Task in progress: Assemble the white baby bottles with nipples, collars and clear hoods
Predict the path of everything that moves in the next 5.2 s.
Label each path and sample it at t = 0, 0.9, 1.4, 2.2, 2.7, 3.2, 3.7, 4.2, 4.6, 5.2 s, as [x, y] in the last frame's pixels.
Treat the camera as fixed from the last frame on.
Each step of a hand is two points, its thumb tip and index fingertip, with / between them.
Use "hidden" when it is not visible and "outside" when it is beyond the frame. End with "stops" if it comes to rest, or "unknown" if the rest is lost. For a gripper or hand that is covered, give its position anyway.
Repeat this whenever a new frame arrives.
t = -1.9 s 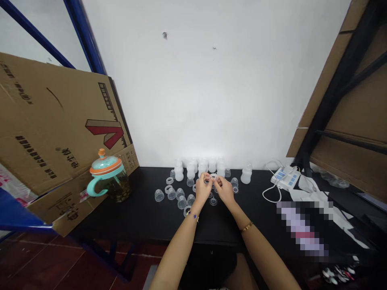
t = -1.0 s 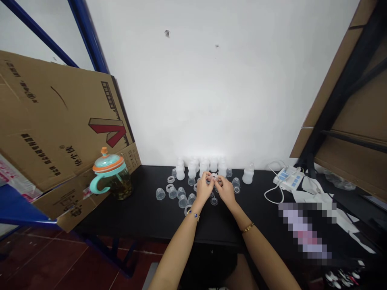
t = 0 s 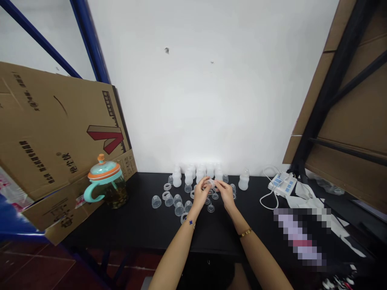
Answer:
left hand: [211, 185]/[210, 177] [214, 185]/[214, 183] stops

